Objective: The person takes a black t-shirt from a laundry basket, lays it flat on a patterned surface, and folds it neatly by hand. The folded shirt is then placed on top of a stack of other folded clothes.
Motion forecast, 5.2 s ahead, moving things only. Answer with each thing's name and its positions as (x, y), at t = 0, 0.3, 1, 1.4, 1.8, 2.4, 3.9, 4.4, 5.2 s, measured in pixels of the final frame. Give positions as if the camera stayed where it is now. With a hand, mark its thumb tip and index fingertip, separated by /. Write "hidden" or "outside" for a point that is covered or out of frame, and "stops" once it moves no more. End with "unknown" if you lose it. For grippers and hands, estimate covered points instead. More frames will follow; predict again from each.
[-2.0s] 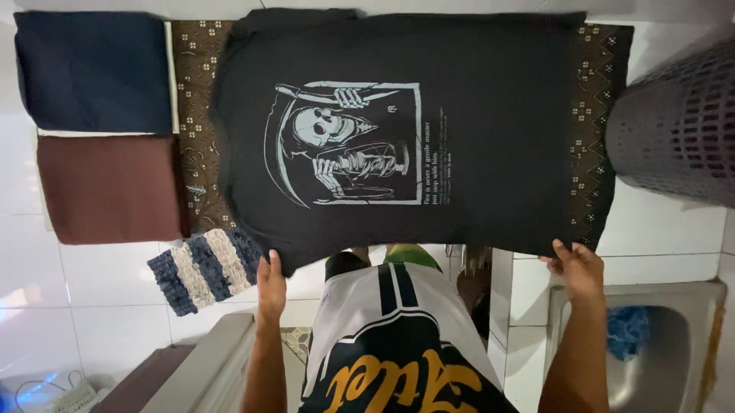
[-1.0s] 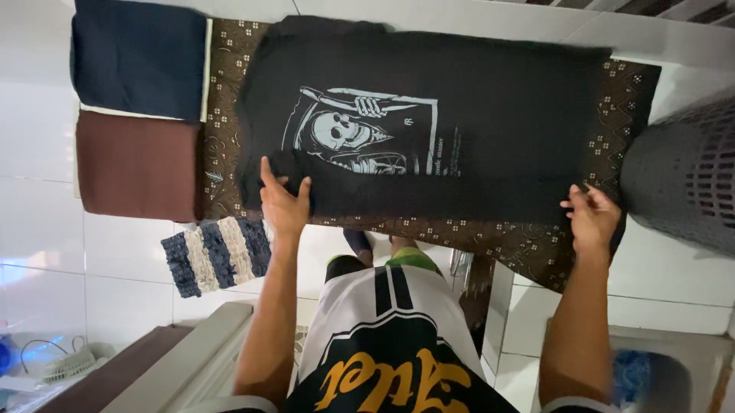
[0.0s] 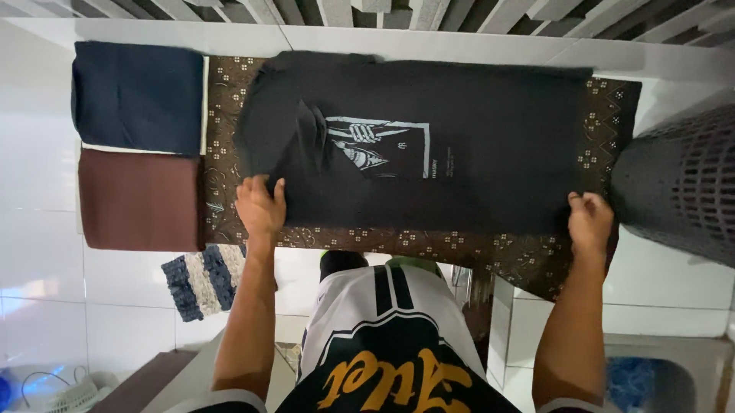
black t-shirt with skeleton print: (413, 146) (422, 144) (425, 140) (426, 142) (434, 142) (432, 148) (426, 150) (418, 144) (394, 154)
left hand: (281, 179)/(266, 178) (277, 168)/(271, 168) (281, 160)/(271, 160) (254, 180)/(248, 194) (325, 151)/(291, 129) (293, 172)/(278, 163) (376, 213)/(364, 182) (255, 211)/(235, 193) (250, 212)/(242, 212)
right hand: (575, 193)/(578, 203) (592, 184)/(596, 187) (584, 189)/(591, 189) (583, 203)/(592, 202) (593, 180)/(596, 188) (583, 203)/(604, 198) (470, 213)/(475, 189) (527, 194)/(558, 176) (334, 132)/(342, 122)

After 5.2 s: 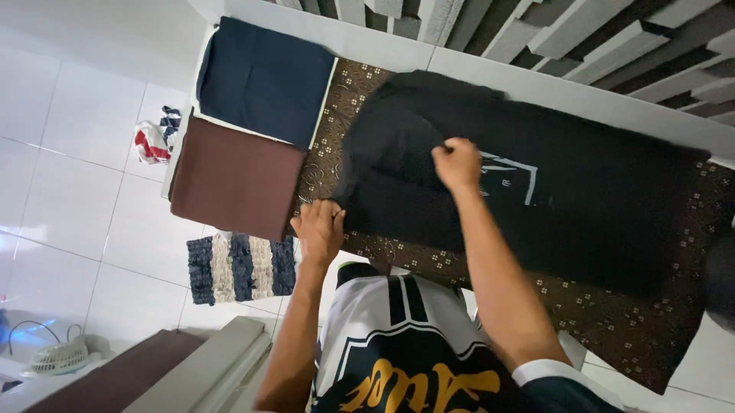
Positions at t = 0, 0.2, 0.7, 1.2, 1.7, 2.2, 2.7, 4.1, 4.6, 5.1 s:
black t-shirt with skeleton print: (505, 186) (496, 185) (501, 191) (504, 192) (500, 184) (501, 183) (500, 188) (474, 180) (473, 179) (489, 178)
left hand: (344, 214)/(337, 212) (342, 212)/(329, 204) (369, 175)/(355, 164) (409, 128)/(411, 117) (361, 201)/(379, 192) (365, 211)/(362, 200) (391, 196)/(388, 170) (318, 221)/(310, 214) (314, 221)/(309, 216) (315, 216)/(316, 204)
right hand: (437, 150)/(445, 142) (448, 141)/(452, 137) (449, 168)/(462, 148) (464, 171)/(470, 162) (444, 217)/(445, 210) (440, 233)/(438, 228) (442, 216)/(448, 202) (369, 175)/(371, 160) (372, 173)/(378, 162) (427, 221)/(433, 198)

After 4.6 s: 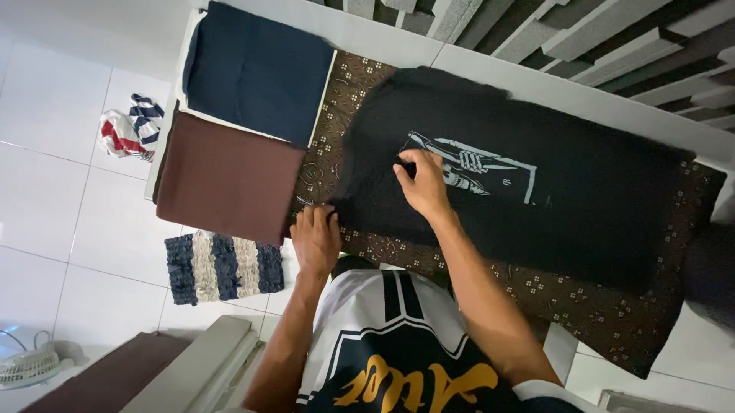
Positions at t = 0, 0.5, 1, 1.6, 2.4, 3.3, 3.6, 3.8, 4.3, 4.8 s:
black t-shirt with skeleton print: (503, 179) (523, 180) (534, 178) (530, 175) (523, 168) (527, 171) (542, 172) (535, 168) (532, 162) (539, 162)
left hand: (335, 218)/(330, 213) (339, 215)/(340, 202) (370, 221)/(359, 195) (460, 214)/(460, 186) (415, 164)/(424, 142) (399, 157)/(398, 148) (480, 198)/(478, 171) (511, 233)/(506, 199) (451, 221)/(422, 187) (472, 236)/(449, 186)
right hand: (396, 169)/(401, 157) (453, 221)/(461, 198) (463, 230)/(472, 204) (513, 239)/(516, 212) (656, 235)/(666, 215) (683, 241)/(705, 230) (609, 238)/(632, 217) (528, 235)/(538, 208) (667, 249)/(706, 233) (501, 239)/(506, 233)

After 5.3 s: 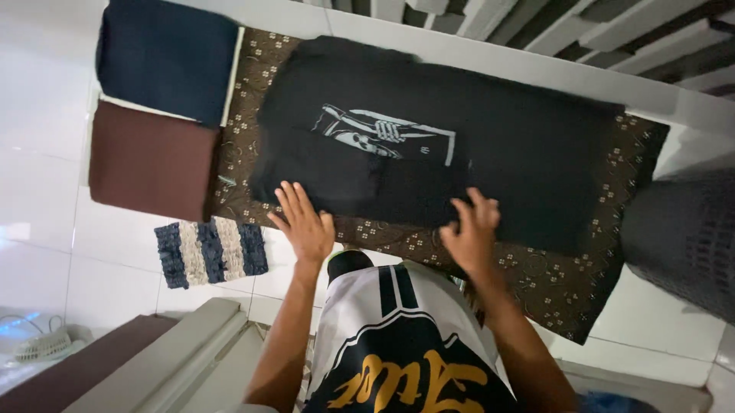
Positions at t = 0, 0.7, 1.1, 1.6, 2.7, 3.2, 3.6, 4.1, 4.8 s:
black t-shirt with skeleton print: (430, 147) (433, 162) (442, 160) (431, 161) (422, 148) (427, 146) (423, 155) (433, 161) (448, 179)
left hand: (326, 217)/(298, 184) (375, 206)/(359, 176) (402, 214)/(378, 173) (434, 232)/(423, 182) (436, 223)/(428, 185) (367, 210)/(340, 171) (306, 193)/(279, 167) (321, 183)/(291, 153) (338, 92)/(306, 58)
right hand: (454, 224)/(457, 203) (431, 212)/(431, 191) (544, 223)/(573, 204) (467, 239)/(467, 208) (509, 209)/(544, 187) (488, 206)/(512, 181) (411, 190)/(433, 165) (426, 206)/(430, 179) (595, 150)/(624, 131)

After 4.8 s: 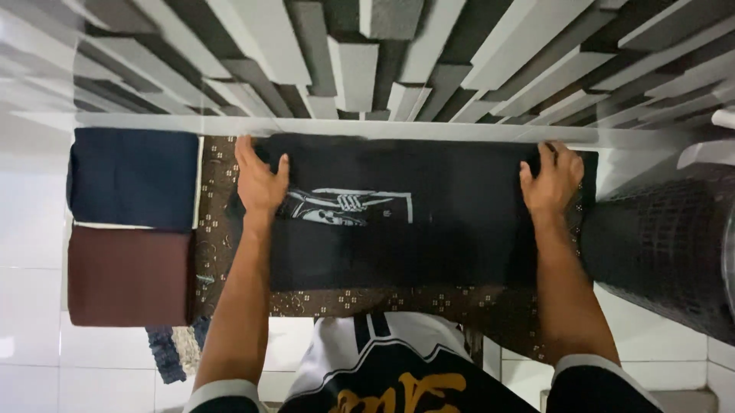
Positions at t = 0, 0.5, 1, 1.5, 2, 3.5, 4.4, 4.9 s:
black t-shirt with skeleton print: (402, 213) (402, 214) (398, 219) (393, 216) (395, 230) (392, 228) (390, 237) (400, 241)
left hand: (283, 156)/(245, 133) (283, 141)/(277, 138) (241, 184)/(237, 185) (250, 200)/(244, 193) (271, 247)/(245, 246) (264, 261)/(251, 262) (263, 263)/(236, 252) (313, 248)/(295, 234)
right hand: (522, 162)/(540, 142) (531, 160)/(532, 150) (541, 192)/(536, 182) (543, 200)/(536, 191) (535, 232)/(533, 228) (541, 233)/(544, 228) (543, 245)/(558, 238) (506, 237)/(520, 221)

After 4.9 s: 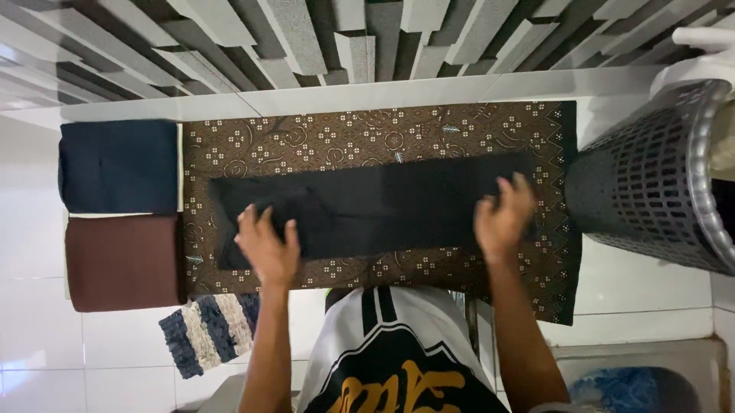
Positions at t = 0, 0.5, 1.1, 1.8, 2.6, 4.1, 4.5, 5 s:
black t-shirt with skeleton print: (377, 209) (375, 199) (375, 199) (371, 196) (364, 198) stops
left hand: (291, 222)/(269, 208) (330, 189)/(303, 167) (328, 187)/(302, 167) (219, 169)/(212, 164) (256, 228)/(231, 207) (260, 236)/(250, 213) (253, 251)/(235, 206) (257, 251)/(241, 212)
right hand: (487, 197)/(498, 178) (514, 162)/(547, 146) (437, 173)/(452, 146) (337, 193)/(336, 170) (316, 199)/(323, 189) (324, 201)/(319, 192) (323, 200)/(320, 185) (259, 208)/(254, 184)

